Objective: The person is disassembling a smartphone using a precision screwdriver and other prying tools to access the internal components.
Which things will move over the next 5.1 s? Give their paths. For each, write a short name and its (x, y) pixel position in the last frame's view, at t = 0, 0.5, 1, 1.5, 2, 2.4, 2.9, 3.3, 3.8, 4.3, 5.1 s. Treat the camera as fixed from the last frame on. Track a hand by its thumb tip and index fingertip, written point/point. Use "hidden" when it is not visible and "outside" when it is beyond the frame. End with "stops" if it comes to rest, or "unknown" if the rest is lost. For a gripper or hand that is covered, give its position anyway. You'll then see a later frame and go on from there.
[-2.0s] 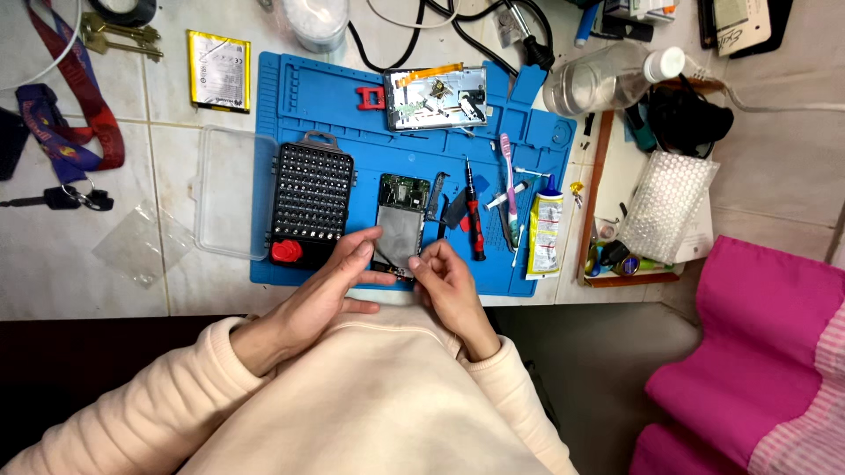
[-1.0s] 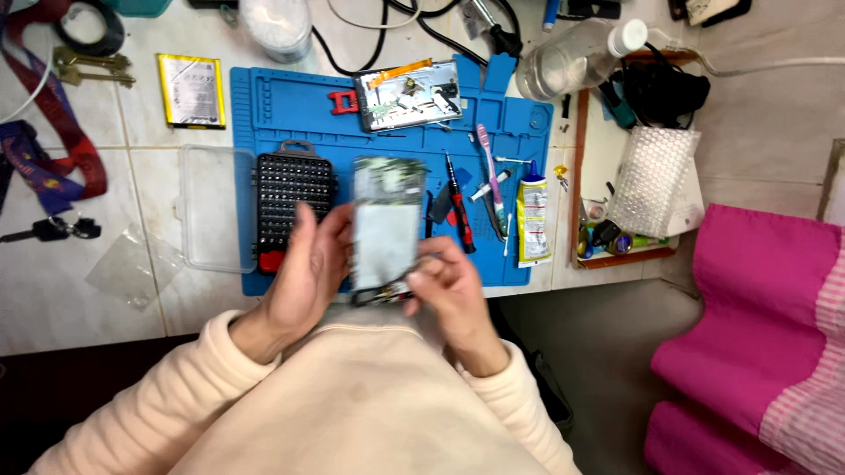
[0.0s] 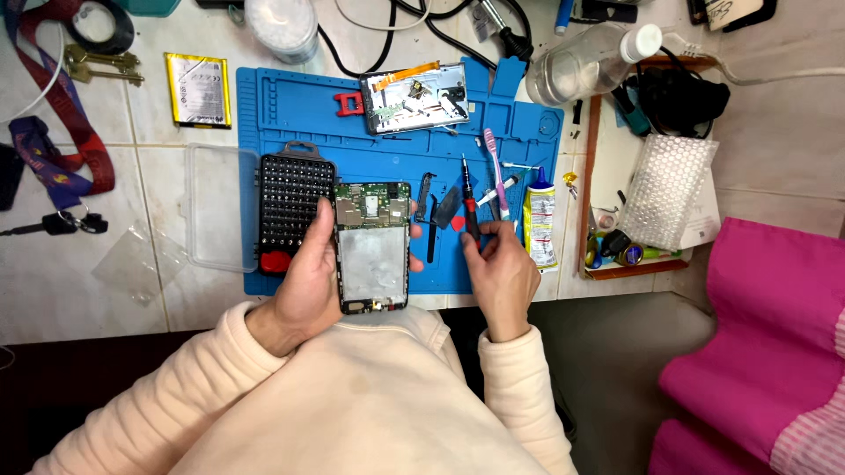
opened smartphone chassis with green circuit board: (372, 247) (386, 284) (382, 251) (390, 246) (407, 248) (415, 230) (389, 224) stops
red and black precision screwdriver: (470, 211) (502, 247) (484, 263) (481, 280) (453, 238) (454, 219) (419, 224) (421, 233) (386, 268) (406, 258) (419, 250)
small metal screwdriver bit: (463, 158) (558, 194) (517, 193) (482, 193) (453, 192) (448, 169) (393, 190) (382, 197) (325, 256) hidden hidden
left hand: (319, 197)/(411, 204) (307, 240)/(433, 237) (337, 215)/(418, 230) (336, 209)/(423, 217) (376, 214)/(388, 205) (289, 286)/(302, 187) (230, 248)/(218, 197) (259, 246)/(236, 201) (326, 259)/(320, 254) (297, 162)/(285, 169) (288, 174)/(305, 160)
right hand: (466, 238)/(483, 236) (474, 267)/(478, 263) (452, 274)/(477, 279) (455, 277)/(484, 276) (429, 255)/(434, 252) (434, 231)/(442, 241) (402, 239)/(415, 240) (419, 242)/(427, 238) (382, 279)/(381, 265) (402, 270)/(404, 255) (421, 265)/(426, 249)

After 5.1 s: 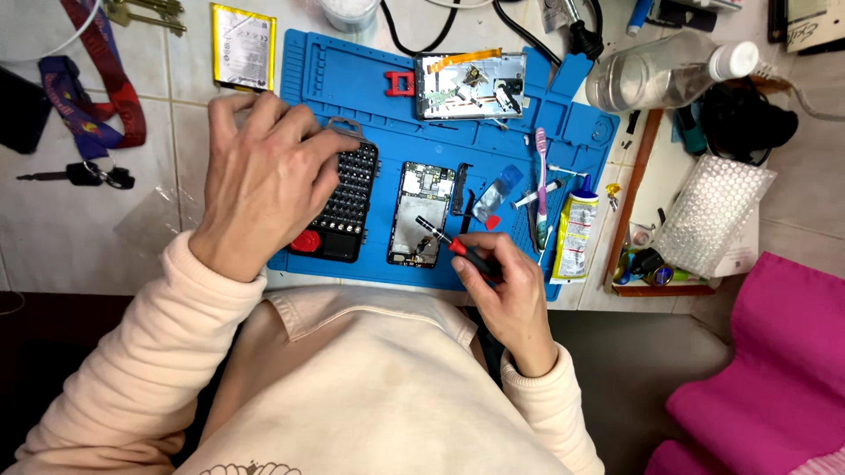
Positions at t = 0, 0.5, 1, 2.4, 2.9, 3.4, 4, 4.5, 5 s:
red and black precision screwdriver: (459, 249) (487, 244) (468, 233) (458, 254) stops
left hand: (334, 153)/(354, 140) (306, 215)/(311, 201) (333, 251)/(339, 236) (631, 451)/(625, 417) (256, 456)/(403, 360) outside/(104, 240) (158, 268)/(199, 225) (292, 193)/(333, 178) (278, 172)/(311, 147)
right hand: (457, 263)/(463, 247) (485, 255)/(501, 249) (471, 244)/(485, 254) unknown

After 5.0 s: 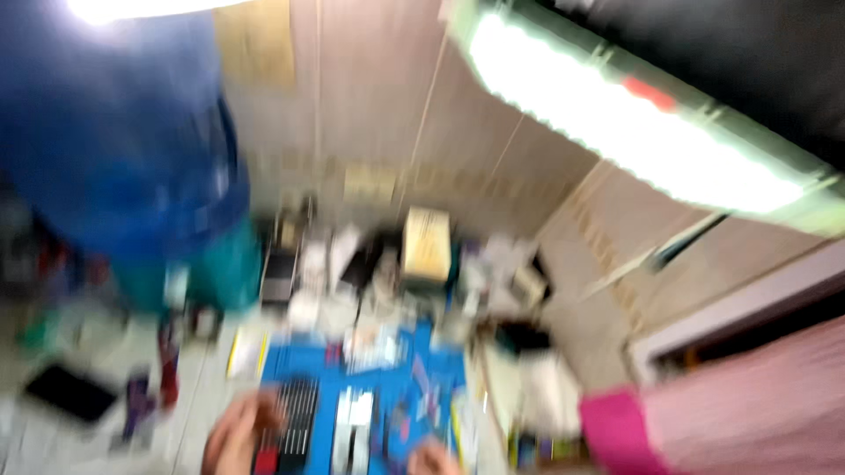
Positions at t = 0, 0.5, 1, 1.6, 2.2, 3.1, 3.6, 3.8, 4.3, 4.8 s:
red and black precision screwdriver: (373, 462) (373, 462) (373, 462) (385, 462) (413, 424) (420, 440) (403, 443) (401, 444) (396, 446) (393, 454)
left hand: (253, 406)/(274, 394) outside/(192, 397) outside outside/(274, 421) (266, 454)/(259, 413) (278, 435)/(279, 432) (279, 434)/(284, 428) (274, 435)/(278, 421) (274, 434)/(278, 430) (280, 429)/(278, 427)
right hand: (411, 460)/(414, 473) (569, 400)/(527, 375) outside outside/(403, 472) (435, 440)/(443, 436) (418, 434)/(419, 425) (396, 441)/(398, 431) (393, 443)/(395, 433) (388, 445)/(390, 433) (385, 450)/(386, 440)

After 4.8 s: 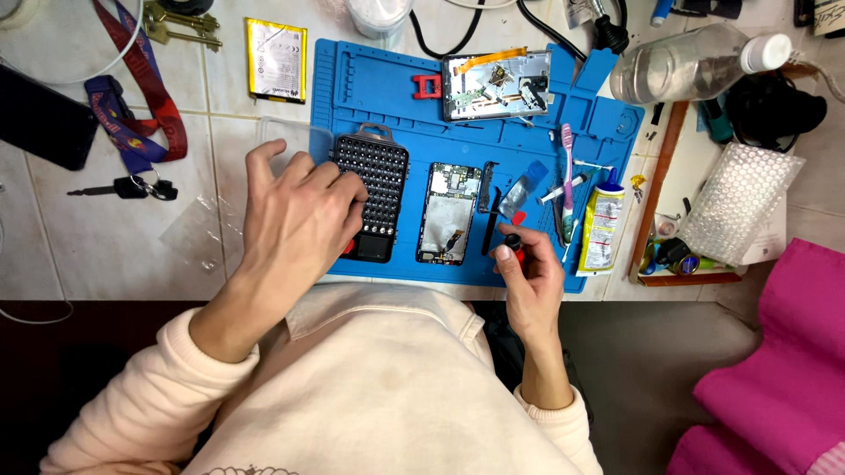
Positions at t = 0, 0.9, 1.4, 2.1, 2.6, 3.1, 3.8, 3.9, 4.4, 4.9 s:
opened smartphone chassis with green circuit board: (449, 214) (449, 214) (449, 214) (449, 214) (449, 214) (450, 223) (454, 222) (454, 221) (472, 244) (474, 251)
red and black precision screwdriver: (512, 251) (527, 260) (562, 304) (636, 297) (591, 259) (514, 225) (507, 220) (512, 221) (565, 241) (635, 251)
small metal screwdriver bit: hidden (386, 263) (475, 285) (535, 266) (507, 234) (506, 204) (505, 172) (511, 171) (584, 174) (649, 188)
left hand: (356, 199)/(353, 199) (370, 251)/(378, 259) (465, 280)/(459, 278) (518, 260)/(517, 256) (499, 248)/(502, 233) (448, 263)/(422, 222) (438, 259)/(442, 242) (435, 260)/(438, 238) (429, 213)/(549, 232) (418, 200)/(531, 191)
right hand: (502, 247)/(503, 228) (568, 257)/(549, 244) (651, 339)/(611, 296) (733, 338)/(691, 295) (637, 271)/(633, 255) (490, 251)/(491, 234) (470, 248)/(490, 238) (474, 246)/(496, 237) (504, 279)/(534, 263) (651, 266)/(588, 233)

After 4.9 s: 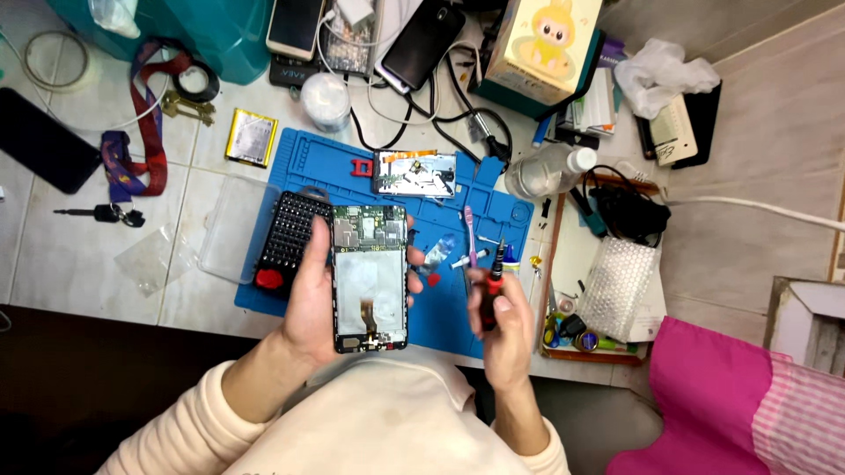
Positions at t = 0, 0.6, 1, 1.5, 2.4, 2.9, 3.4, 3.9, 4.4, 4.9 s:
opened smartphone chassis with green circuit board: (370, 278) (388, 286) (388, 293) (387, 299) (384, 300) (384, 298) (382, 296) (376, 293) stops
red and black precision screwdriver: (494, 286) (505, 273) (517, 303) (506, 303) (500, 303) (496, 301) (494, 299) (478, 295) (475, 292) (469, 292)
small metal screwdriver bit: (503, 239) (465, 208) (450, 245) (435, 252) (432, 258) (429, 255) (429, 254) (418, 255) stops
left hand: (316, 218)/(407, 227) (354, 233)/(428, 247) (346, 230)/(434, 248) (355, 243)/(430, 244) (353, 240)/(429, 252) (353, 239)/(427, 251) (353, 241)/(424, 252) (362, 249)/(413, 248) (360, 249)/(410, 248) (359, 245)/(411, 262)
right hand: (503, 297)/(468, 277) (513, 294)/(526, 290) (541, 332)/(567, 328) (527, 315)/(555, 327) (526, 310)/(552, 325) (520, 307)/(547, 323) (518, 306)/(544, 323) (495, 300)/(502, 298) (482, 293)/(504, 293) (467, 297)/(489, 283)

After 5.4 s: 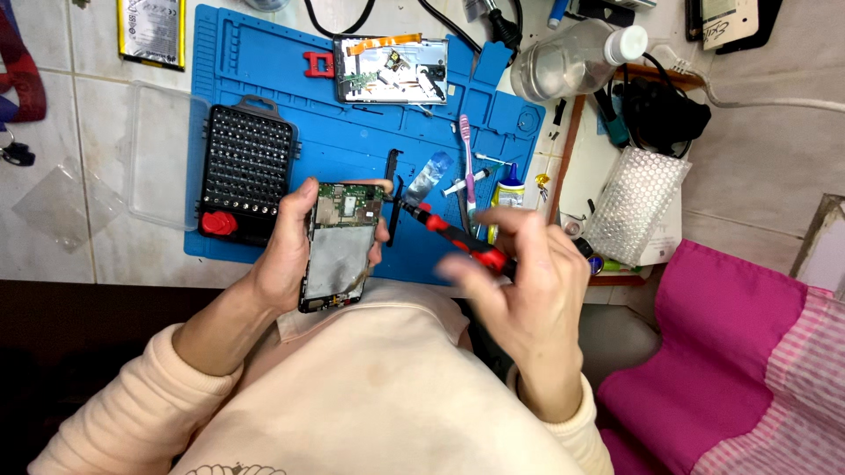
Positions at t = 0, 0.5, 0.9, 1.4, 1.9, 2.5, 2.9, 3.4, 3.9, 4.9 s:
opened smartphone chassis with green circuit board: (341, 245) (347, 246) (348, 247) (352, 242) (355, 240) (350, 236) (349, 237) (349, 234) (347, 216) (340, 203)
red and black precision screwdriver: (462, 240) (462, 249) (472, 247) (470, 241) (469, 235) (462, 233) (464, 232) (465, 230) (492, 217) (491, 232)
small metal screwdriver bit: (393, 199) (393, 202) (397, 202) (399, 197) (402, 199) (386, 194) (391, 194) (390, 194) (410, 178) (424, 201)
left hand: (311, 180)/(385, 187) (315, 181)/(392, 190) (317, 182)/(397, 192) (320, 178)/(396, 185) (331, 177)/(400, 185) (324, 177)/(392, 179) (324, 177)/(393, 178) (322, 174)/(392, 175) (325, 169)/(378, 162) (369, 239)/(363, 196)
right hand: (438, 263)/(483, 220) (462, 269)/(495, 243) (462, 259)/(498, 238) (450, 283)/(516, 221) (475, 249)/(500, 238) (453, 254)/(492, 214) (468, 238)/(486, 224) (468, 243)/(485, 236) (502, 233)/(521, 219) (507, 239)/(517, 231)

